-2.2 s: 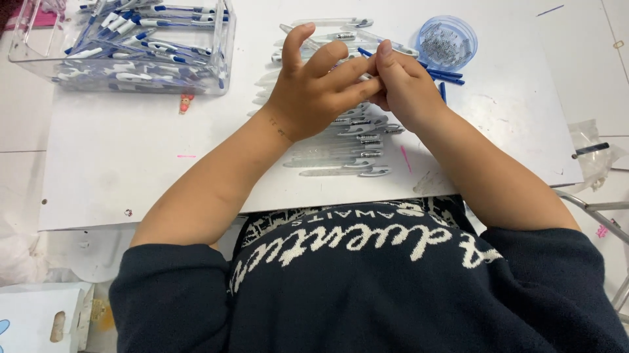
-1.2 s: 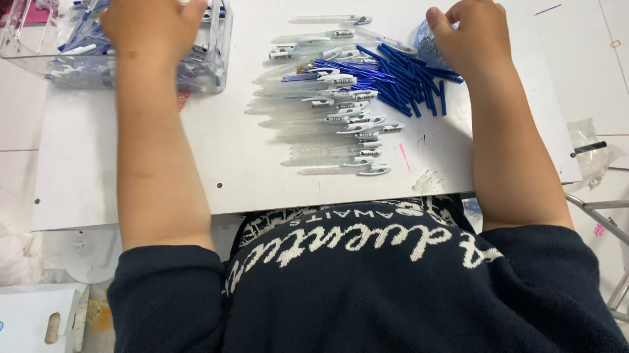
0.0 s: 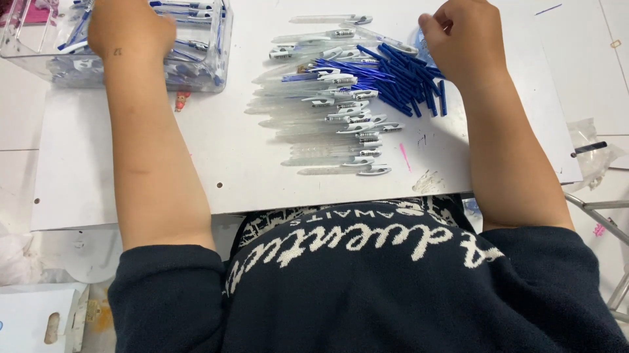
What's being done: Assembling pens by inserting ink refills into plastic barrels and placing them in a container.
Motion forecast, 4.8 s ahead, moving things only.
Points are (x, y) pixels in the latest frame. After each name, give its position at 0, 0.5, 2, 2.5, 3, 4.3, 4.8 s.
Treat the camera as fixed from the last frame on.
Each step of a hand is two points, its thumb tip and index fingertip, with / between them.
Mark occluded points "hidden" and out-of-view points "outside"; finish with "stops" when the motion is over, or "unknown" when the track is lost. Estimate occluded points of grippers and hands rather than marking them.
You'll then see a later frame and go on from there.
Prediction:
clear pen with white clip: hidden (308, 19) (307, 50) (292, 48) (297, 58) (287, 42) (312, 37)
left hand: (159, 23)/(150, 23) outside/(291, 35) (323, 62)/(347, 43) (299, 52)/(331, 37) (316, 72)/(344, 52) (303, 49)/(329, 35) (364, 61)/(365, 70)
right hand: (424, 17)/(431, 34) (378, 45)/(390, 14) (388, 45)/(377, 29) (426, 42)/(412, 44) (416, 67)/(400, 62) (366, 64)/(366, 63) (390, 29)/(353, 76)

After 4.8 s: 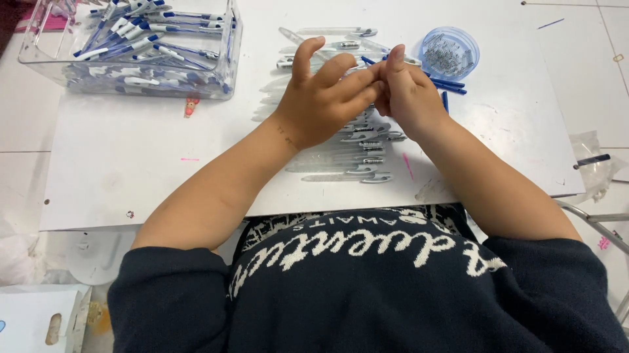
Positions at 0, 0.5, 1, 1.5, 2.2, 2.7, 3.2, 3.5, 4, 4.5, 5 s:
clear pen with white clip: (322, 53) (318, 80) hidden hidden hidden hidden hidden hidden hidden hidden hidden
clear pen with white clip: hidden hidden hidden hidden (293, 9) (353, 24) (328, 80) (319, 64) (327, 65) (306, 57) (313, 62)
left hand: (372, 76)/(372, 85) (345, 84)/(351, 74) (212, 10)/(203, 8) (199, 55)/(218, 63) outside/(263, 30) (317, 16)/outside (344, 81)/(366, 70) (333, 74)/(372, 52) (343, 79)/(374, 58) (315, 66)/(347, 50) (323, 71)/(366, 56)
right hand: (397, 47)/(360, 90) (405, 32)/(391, 63) (445, 33)/(441, 39) (424, 27)/(424, 35) (391, 48)/(396, 25) (399, 43)/(398, 34) (375, 72)/(379, 91) (408, 38)/(404, 62) (384, 60)/(386, 86) (424, 65)/(434, 82) (395, 195)/(398, 207)

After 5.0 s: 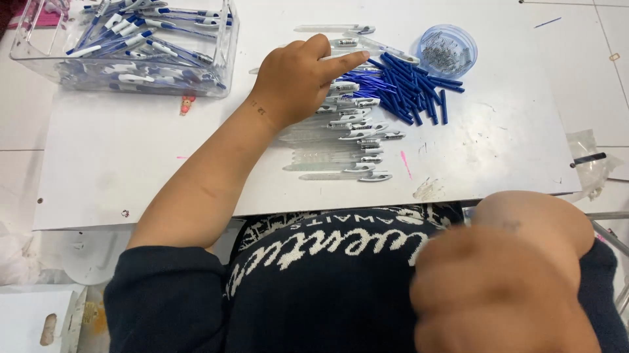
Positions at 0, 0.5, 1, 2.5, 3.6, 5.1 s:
left hand: (320, 69)/(363, 55) (319, 70)/(359, 54) (321, 68)/(359, 49) (361, 69)/(365, 84) (231, 1)/(205, 13) unknown
right hand: (391, 196)/(395, 208) (375, 200)/(384, 212) (352, 86)/(361, 73) (377, 39)/(369, 84) (437, 22)/(460, 49) (365, 57)/(369, 52)

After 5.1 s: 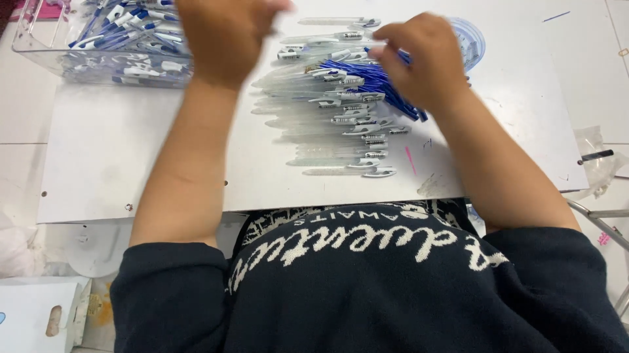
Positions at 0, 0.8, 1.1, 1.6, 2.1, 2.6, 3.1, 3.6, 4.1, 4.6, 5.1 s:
clear pen with white clip: hidden (340, 14) (345, 14) (337, 52) (319, 32) (308, 40) (296, 33) (310, 42) (323, 30) (304, 63) (290, 67)
dark blue plastic tube: hidden hidden hidden hidden (424, 5) (407, 63) hidden hidden hidden hidden hidden
right hand: (369, 51)/(374, 46) (366, 63)/(376, 69) (362, 67)/(359, 46) (395, 36)/(394, 55) outside/(441, 19) (404, 65)/(412, 70) (408, 23)/(405, 30) (393, 18)/(369, 46) (373, 35)/(373, 78) (438, 9)/(449, 30) (438, 14)/(446, 32)

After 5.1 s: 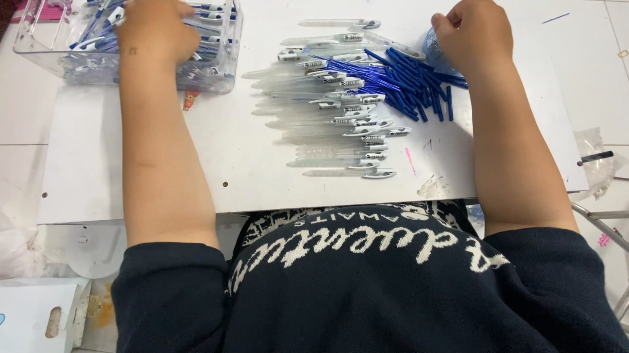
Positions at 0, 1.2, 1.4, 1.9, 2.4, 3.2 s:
clear pen with white clip: hidden (317, 65) (317, 65) (318, 52) (300, 33) (297, 42)
thin blue ink refill: hidden hidden hidden hidden (352, 26) (365, 41)
left hand: (182, 40)/(198, 14) (352, 63)/(350, 51) (351, 63)/(353, 56) (338, 63)/(363, 49) (298, 43)/(336, 22) (301, 45)/(339, 34)
right hand: (437, 16)/(445, 34) (373, 62)/(372, 52) (373, 58)/(379, 62) (379, 42)/(380, 77) (418, 10)/(415, 49) (392, 43)/(389, 50)

